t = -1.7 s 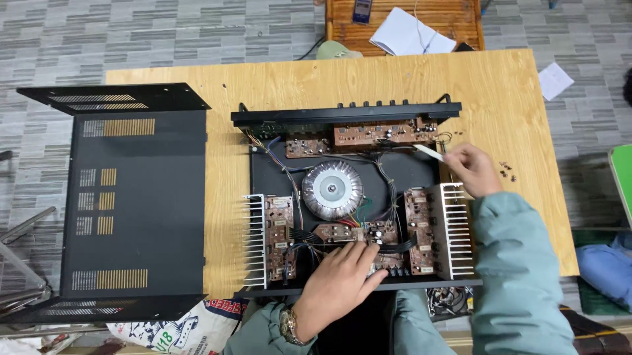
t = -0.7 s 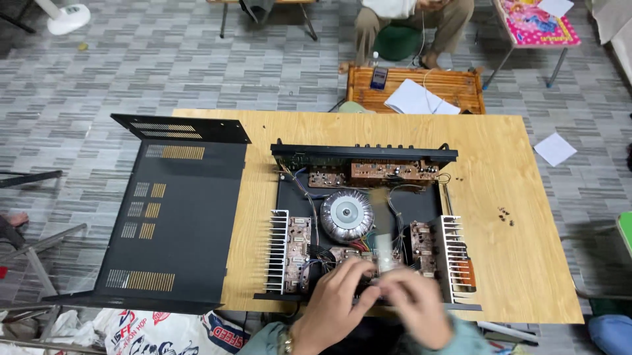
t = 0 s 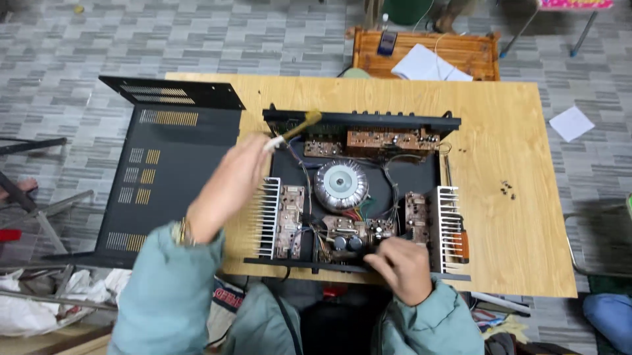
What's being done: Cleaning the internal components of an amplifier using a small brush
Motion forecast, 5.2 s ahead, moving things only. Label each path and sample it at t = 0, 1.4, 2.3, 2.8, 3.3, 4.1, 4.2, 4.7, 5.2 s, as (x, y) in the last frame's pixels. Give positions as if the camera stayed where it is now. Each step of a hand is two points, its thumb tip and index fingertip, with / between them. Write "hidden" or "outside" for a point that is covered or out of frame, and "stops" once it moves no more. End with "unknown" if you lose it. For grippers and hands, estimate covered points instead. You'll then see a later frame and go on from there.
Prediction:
small white-handled brush: (279, 140) (325, 148) (336, 147) (331, 146) (329, 147) (336, 145) (339, 145) (341, 146) (325, 150)
left hand: (267, 154)/(269, 161) (324, 150)/(313, 148) (337, 152)/(328, 152) (316, 150)/(318, 152) (313, 149)/(316, 153) (331, 145)/(322, 159) (335, 146)/(327, 157) (341, 144)/(333, 155) (307, 153)/(304, 164)
right hand: (367, 253)/(380, 260) (364, 244)/(372, 243) stops

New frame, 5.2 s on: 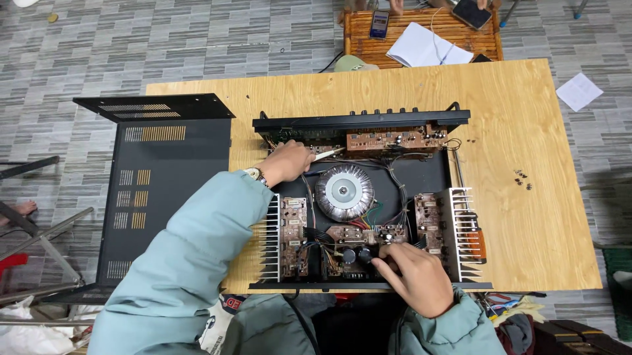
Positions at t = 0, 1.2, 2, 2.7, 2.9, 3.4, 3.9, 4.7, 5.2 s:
small white-handled brush: (324, 155) (326, 156) (307, 154) (326, 150) (317, 149) (301, 159) (342, 227) (413, 256) (410, 260)
left hand: (305, 160)/(303, 172) (313, 152)/(303, 166) (297, 152)/(287, 165) (306, 157)/(312, 159) (296, 156)/(306, 160) (284, 167)/(284, 172) (312, 245)/(310, 245) (377, 269)/(384, 253) (379, 269)/(384, 252)

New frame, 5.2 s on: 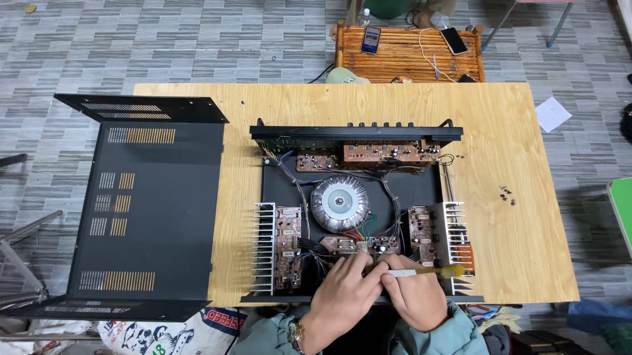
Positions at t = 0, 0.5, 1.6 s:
small white-handled brush: (409, 272) (373, 270) (522, 227)
left hand: (377, 281)/(383, 265) (372, 279)/(375, 266) (373, 281)/(367, 269)
right hand: (384, 272)/(379, 264) (375, 274)/(377, 264) (549, 257)/(540, 249)

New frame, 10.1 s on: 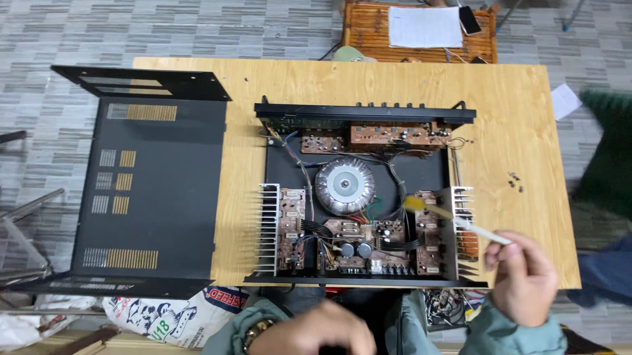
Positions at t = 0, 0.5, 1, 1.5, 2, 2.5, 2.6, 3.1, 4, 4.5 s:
small white-handled brush: (464, 224) (485, 180) (447, 164) (452, 162) (442, 160) (476, 175) (474, 179) (466, 163) (474, 175) (458, 160)
left hand: (359, 346)/(360, 352) (363, 259)/(356, 249) (365, 260)/(354, 245) stops
right hand: (506, 245)/(499, 236) (516, 193)/(515, 187) (472, 176)/(472, 168) (477, 171)/(477, 164) (466, 169)/(466, 162) (498, 189)/(499, 183) (497, 192)/(497, 186) (484, 176)/(484, 169) (497, 190)/(497, 184) (474, 171)/(478, 171)

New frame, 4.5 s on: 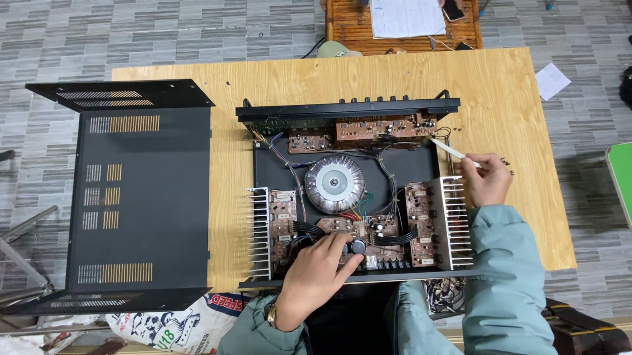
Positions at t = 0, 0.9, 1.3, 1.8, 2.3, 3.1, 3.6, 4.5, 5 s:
small white-handled brush: (446, 149) (438, 150) (436, 142) (434, 143) (442, 143) (444, 146) (433, 142) (436, 139) (443, 142)
right hand: (463, 158)/(467, 158) (458, 162)/(459, 158) (454, 148)/(456, 145) (450, 148)/(452, 147) (462, 149)/(464, 146) (468, 150)/(467, 146) (447, 145)/(447, 142) (447, 141)/(448, 138) (457, 143)/(457, 142)

